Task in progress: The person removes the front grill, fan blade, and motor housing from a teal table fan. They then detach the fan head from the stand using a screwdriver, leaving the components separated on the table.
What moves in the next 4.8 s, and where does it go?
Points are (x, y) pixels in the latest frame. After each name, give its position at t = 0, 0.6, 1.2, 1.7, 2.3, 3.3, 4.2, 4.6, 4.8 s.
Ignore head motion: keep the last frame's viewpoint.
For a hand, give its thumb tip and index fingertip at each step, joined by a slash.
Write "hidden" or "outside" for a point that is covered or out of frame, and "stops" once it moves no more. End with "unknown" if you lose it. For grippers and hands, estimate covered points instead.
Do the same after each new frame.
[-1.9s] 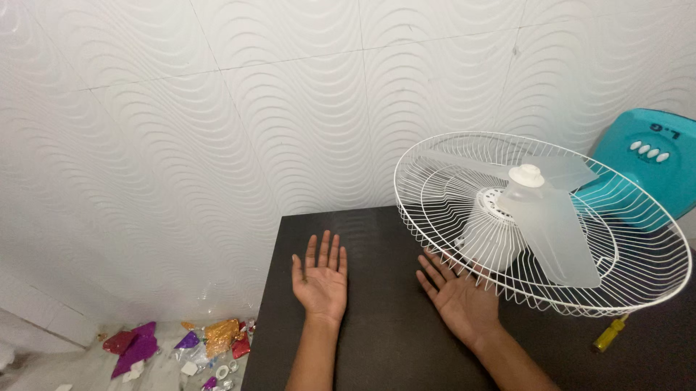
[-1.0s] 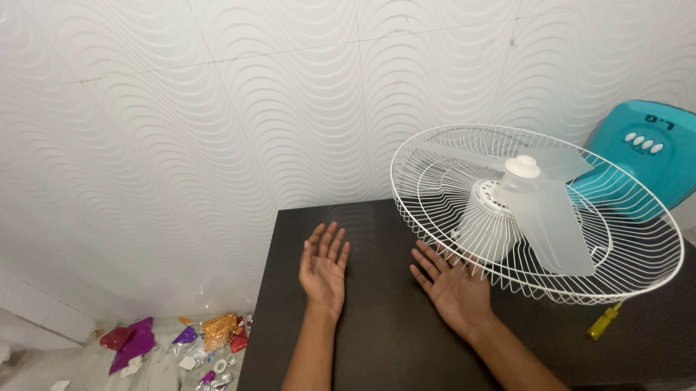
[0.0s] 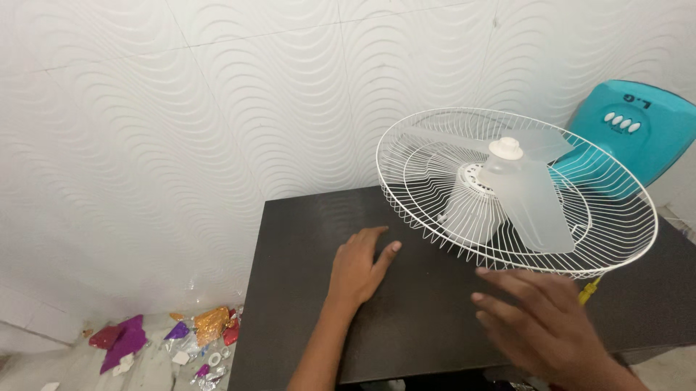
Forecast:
teal table fan with white rear grill: (527, 185) (515, 186) (435, 211) (414, 231) (406, 206) (415, 201) stops
translucent three-wing fan blade: (505, 164) (489, 171) (406, 198) (376, 224) (376, 193) (371, 200) (366, 203) stops
white round blade cap nut: (506, 148) (490, 153) (406, 181) (381, 207) (378, 185) (375, 200) stops
left hand: (396, 244)/(384, 230) (399, 207)/(375, 186) (300, 241)/(282, 217) (249, 240)/(215, 205) (372, 249)/(365, 173) (375, 268)/(362, 199) (374, 273)/(361, 202) (373, 281)/(359, 207) (373, 283)/(362, 205)
right hand: (483, 326)/(483, 298) (564, 283)/(565, 263) (470, 328)/(478, 311) (387, 223)/(383, 193) (371, 194)/(378, 176) (368, 214)/(375, 192) (368, 217)/(372, 193) stops

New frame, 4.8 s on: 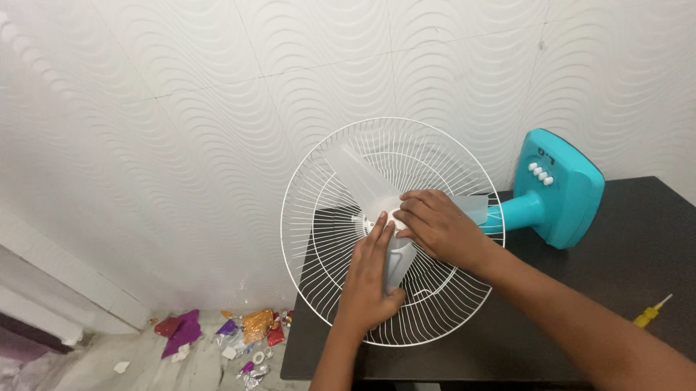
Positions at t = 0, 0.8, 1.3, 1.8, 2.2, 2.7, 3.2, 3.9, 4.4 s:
white round blade cap nut: (397, 218) (384, 219) (386, 219) (388, 218) (384, 220) (381, 222) (384, 221) (381, 223) (391, 220)
left hand: (398, 293)/(390, 222) (388, 288)/(358, 224) (383, 291)/(363, 226) (389, 289)/(366, 225) (390, 288)/(363, 228) (394, 289)/(360, 230) (394, 290)/(362, 232) (398, 291)/(365, 230) (416, 269)/(380, 218)
right hand: (397, 235)/(397, 213) (379, 232)/(404, 228) (380, 229)/(407, 227) (378, 219)/(405, 236) (376, 230)/(402, 222) (373, 234)/(398, 215) (372, 225)/(402, 236) (377, 218)/(398, 224) (388, 250)/(390, 210)

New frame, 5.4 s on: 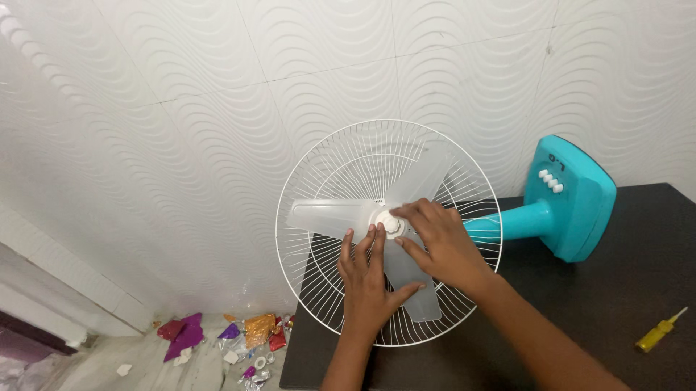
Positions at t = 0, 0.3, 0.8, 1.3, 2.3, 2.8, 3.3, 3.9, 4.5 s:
right hand: (401, 242)/(395, 212) (396, 232)/(386, 213) (385, 233)/(398, 217) (380, 254)/(396, 216) (392, 252)/(399, 235) (391, 252)/(399, 235) (390, 251)/(402, 233) (393, 255)/(401, 230) (392, 253)/(398, 237)

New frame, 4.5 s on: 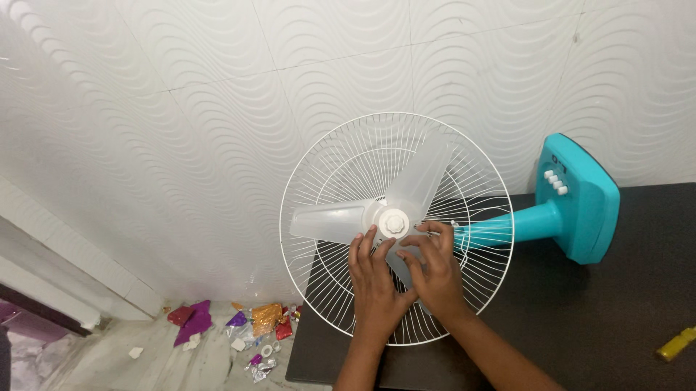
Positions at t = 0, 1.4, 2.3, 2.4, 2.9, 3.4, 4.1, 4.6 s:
right hand: (401, 251)/(407, 236) (401, 253)/(408, 228) (401, 253)/(410, 221) (400, 253)/(408, 227) (400, 252)/(409, 227) (400, 254)/(409, 219) stops

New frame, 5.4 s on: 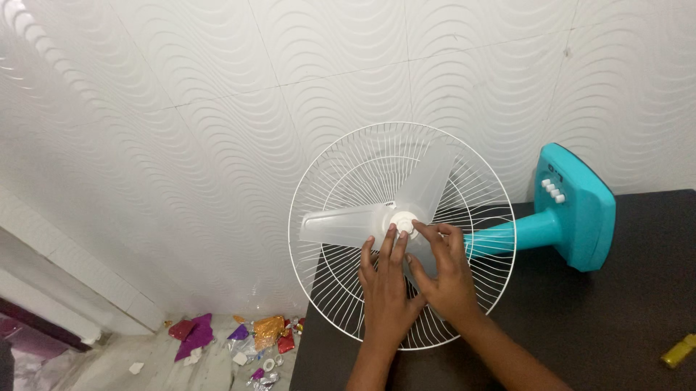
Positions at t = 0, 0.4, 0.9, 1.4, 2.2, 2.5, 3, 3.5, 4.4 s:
translucent three-wing fan blade: (405, 225) (410, 224) (414, 223) (414, 223) (412, 221) (412, 221) (412, 222) (414, 219) (555, 234)
white round blade cap nut: (405, 225) (410, 229) (404, 255) (392, 269) (395, 267) (395, 268) (396, 269) (395, 268) hidden
left hand: (431, 288)/(402, 233) (427, 278)/(400, 230) (403, 277)/(386, 251) (378, 273)/(379, 253) (389, 270)/(386, 254) (391, 270)/(387, 254) (393, 270)/(387, 255) (392, 270)/(388, 255) (426, 260)/(427, 251)
right hand: (411, 258)/(416, 224) (411, 246)/(421, 229) (411, 275)/(411, 266) (437, 271)/(438, 249) (447, 261)/(437, 259) (447, 262)/(437, 259) (448, 261)/(438, 258) (449, 262)/(441, 258) (620, 294)/(604, 283)

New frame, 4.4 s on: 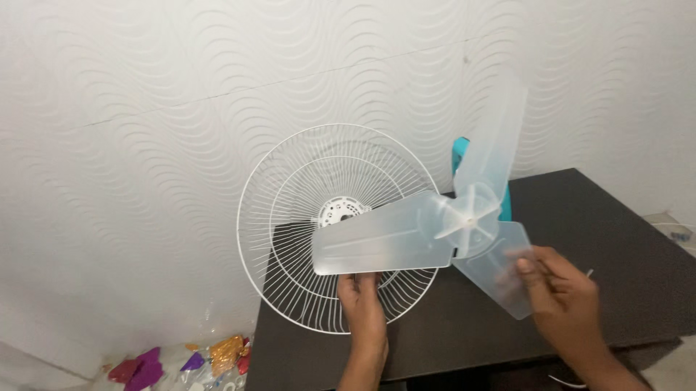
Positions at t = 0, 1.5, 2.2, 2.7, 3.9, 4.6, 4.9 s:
translucent three-wing fan blade: (470, 222) (592, 232) stops
white round blade cap nut: hidden (507, 298) (562, 245) stops
left hand: (364, 261)/(366, 253) (507, 305)/(489, 277) (496, 303)/(483, 281) (385, 267)/(381, 252) (344, 252)/(340, 217) (348, 251)/(336, 220) (356, 247)/(331, 228)
right hand: (523, 266)/(512, 258) (523, 335)/(512, 295) (562, 262)/(571, 255) (426, 273)/(426, 266) (360, 258)/(368, 235) (351, 269)/(358, 228) (351, 269)/(359, 232)

